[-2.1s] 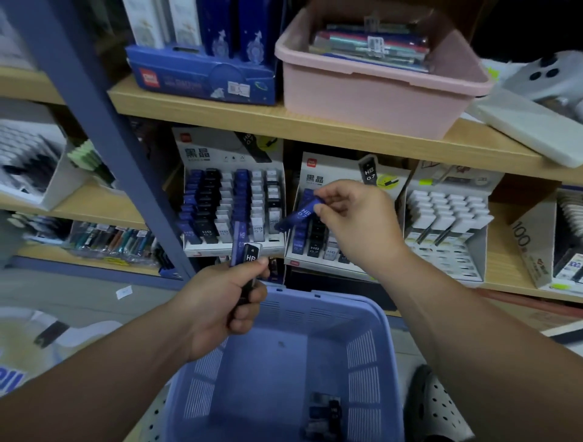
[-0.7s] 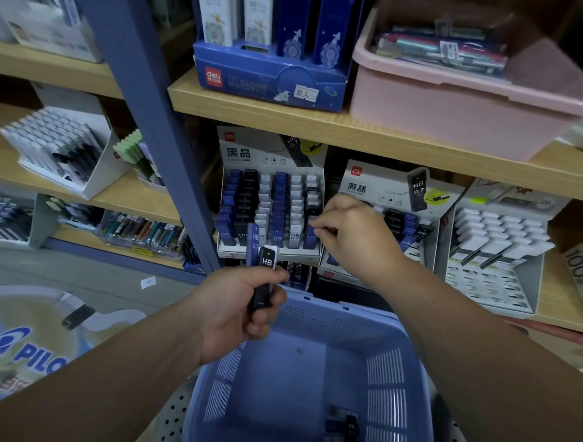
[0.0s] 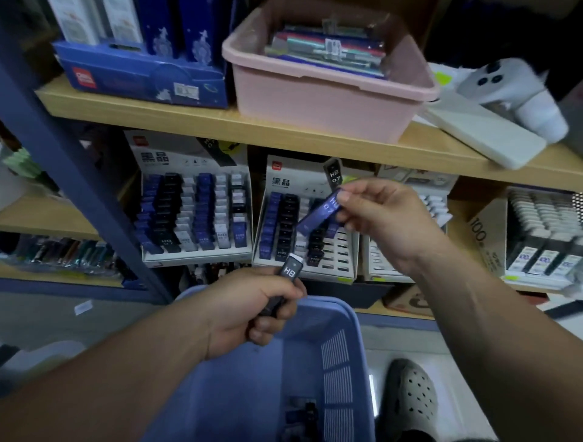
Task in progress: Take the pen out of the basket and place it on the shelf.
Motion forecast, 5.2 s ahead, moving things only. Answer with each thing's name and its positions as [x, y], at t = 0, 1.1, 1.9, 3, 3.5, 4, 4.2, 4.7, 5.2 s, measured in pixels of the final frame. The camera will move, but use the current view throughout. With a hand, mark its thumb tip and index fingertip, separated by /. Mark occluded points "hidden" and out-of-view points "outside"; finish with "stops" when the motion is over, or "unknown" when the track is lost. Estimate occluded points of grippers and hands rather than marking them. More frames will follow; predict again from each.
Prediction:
blue pencil lead case: [319, 214] [332, 233] stops
black pencil lead case: [283, 283] [300, 260] [333, 263] [345, 221] [345, 222] [346, 217] stops
white pencil lead case: hidden [287, 237] [319, 242] [287, 250] [297, 248] [367, 210] [349, 222] [345, 230] [346, 232]
left hand: [298, 296]/[302, 295] [302, 250]/[315, 253] [340, 253]/[347, 255] [285, 235]/[308, 252] [296, 239]/[317, 251] [296, 224]/[297, 222] [287, 253]/[284, 236] [287, 258]/[284, 229] [311, 360]/[306, 348]
right hand: [338, 201]/[338, 198] [337, 226]/[334, 219] [356, 257]/[352, 243] [352, 217]/[349, 208] [350, 208]/[344, 204] [380, 199]/[380, 198] [357, 217]/[357, 214] [349, 228]/[349, 224] [373, 324]/[380, 315]

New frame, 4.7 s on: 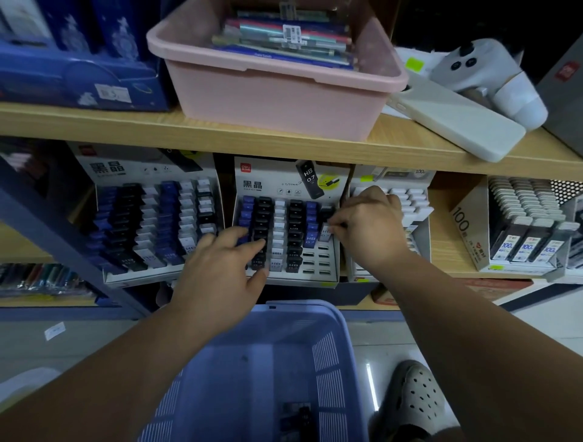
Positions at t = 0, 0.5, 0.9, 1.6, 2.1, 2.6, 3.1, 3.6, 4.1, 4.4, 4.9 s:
blue plastic basket: [255, 383] [255, 383] [242, 398] [249, 385] [247, 383] [242, 385] [239, 386] [234, 390] [254, 387] stops
black pencil lead case: [305, 422] [305, 422] [305, 422] [300, 427] [301, 436] [303, 441] [303, 437] [299, 407] [334, 392] [329, 377] [355, 236]
left hand: [265, 268]/[260, 237] [297, 376]/[291, 364] [288, 426]/[288, 382] [295, 438]/[298, 416] outside/[289, 424] outside outside [287, 432]/[289, 429] [324, 426]/[329, 414] [313, 401]/[315, 394] [288, 289]/[297, 281]
right hand: [330, 229]/[330, 225] [360, 330]/[367, 318] [352, 399]/[348, 390] [354, 396]/[346, 388] [354, 394]/[346, 390] [355, 394]/[345, 390] [354, 394]/[345, 391] [355, 393]/[346, 394] [332, 398]/[329, 380] [333, 392]/[318, 375] [350, 240]/[355, 208]

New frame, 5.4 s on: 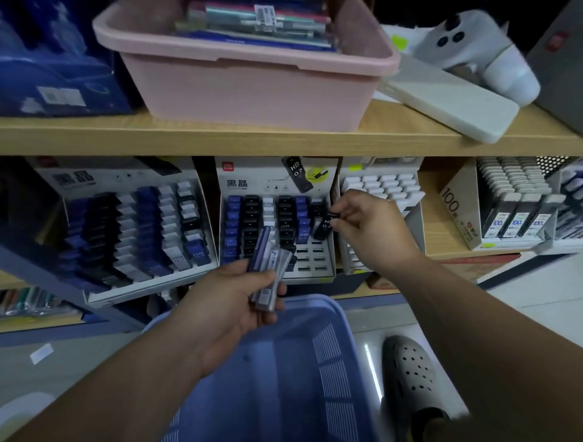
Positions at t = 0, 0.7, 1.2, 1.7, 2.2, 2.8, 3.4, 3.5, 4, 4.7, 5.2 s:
blue pencil lead case: [260, 251] [268, 252] [308, 294] [314, 267] [304, 258] [319, 281] [314, 239] [310, 239] [306, 242] stops
white pencil lead case: [278, 273] [284, 278] [320, 317] [281, 281] [280, 268] [299, 270] [254, 277] [257, 275] [267, 273] [313, 277] [334, 287]
white pencil lead case: [268, 284] [275, 286] [310, 324] [277, 285] [273, 264] [290, 270] [247, 280] [249, 281] [256, 272] [296, 267] [291, 265]
white pencil lead case: hidden hidden hidden hidden hidden [283, 267] [239, 259] [242, 256] [245, 260] [281, 260] [275, 256]
left hand: [274, 273]/[280, 266] [285, 275]/[292, 267] [321, 311]/[331, 303] [287, 272]/[296, 262] [305, 267]/[304, 264] [311, 277]/[310, 276] [266, 274]/[270, 269] [263, 276]/[272, 268] [269, 274]/[276, 265] [307, 273]/[318, 265] [301, 268]/[305, 259]
right hand: [335, 220]/[332, 213] [309, 231]/[311, 236] [318, 274]/[317, 270] [333, 289]/[331, 272] [315, 274]/[296, 256] [317, 255]/[323, 268] [327, 227]/[317, 217] [320, 228]/[310, 217] [315, 238]/[305, 233] [327, 254]/[327, 245] [341, 319]/[327, 287]

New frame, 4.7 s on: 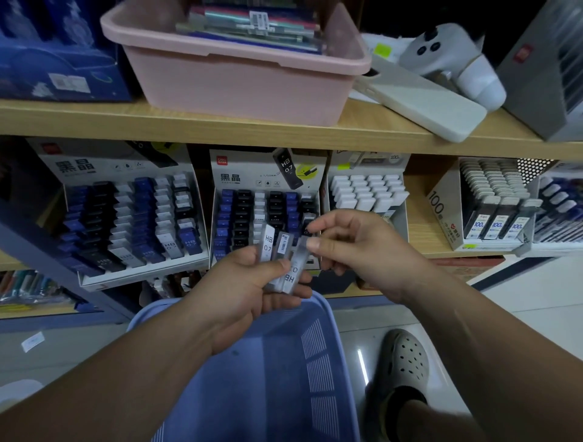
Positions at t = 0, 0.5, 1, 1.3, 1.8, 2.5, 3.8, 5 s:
white pencil lead case: [296, 265] [315, 275] [321, 239] [310, 234] [309, 234] [308, 238] [309, 238] hidden
white pencil lead case: [280, 255] [275, 254] [253, 264] [250, 260] [257, 256] [267, 257] [328, 234] [308, 244]
white pencil lead case: [266, 248] [261, 244] [242, 253] [236, 248] [243, 248] [246, 253] [249, 264] [251, 264]
left hand: [290, 260]/[300, 254] [284, 256]/[290, 249] [262, 262]/[271, 261] [258, 256]/[261, 256] [259, 257]/[264, 253] [261, 269]/[268, 264] [250, 255]/[275, 261] [249, 261]/[252, 252]
right hand: [309, 243]/[310, 236] [321, 305]/[308, 274] [329, 226]/[324, 216] [317, 226]/[315, 218] [319, 226]/[316, 220] [319, 233]/[308, 227] [328, 227]/[325, 220] [311, 239]/[308, 234]

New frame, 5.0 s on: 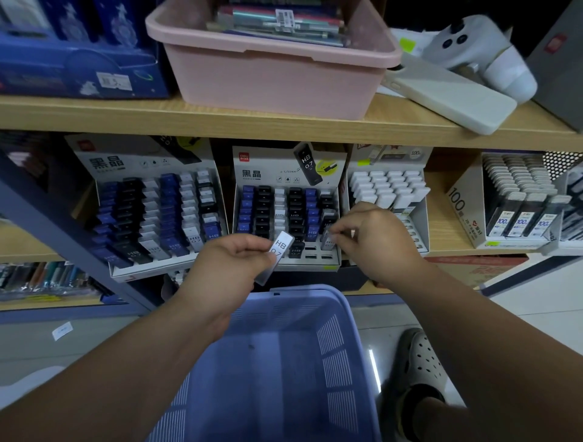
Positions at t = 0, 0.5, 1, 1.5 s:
white pencil lead case: [274, 257] [334, 232] [331, 243] [328, 244]
left hand: [273, 254]/[275, 245] [277, 225]/[272, 208] [276, 243]/[270, 217] [270, 237]/[269, 220]
right hand: [331, 234]/[328, 229] [349, 221]/[350, 219] [342, 242]/[339, 239] [333, 246]/[327, 231]

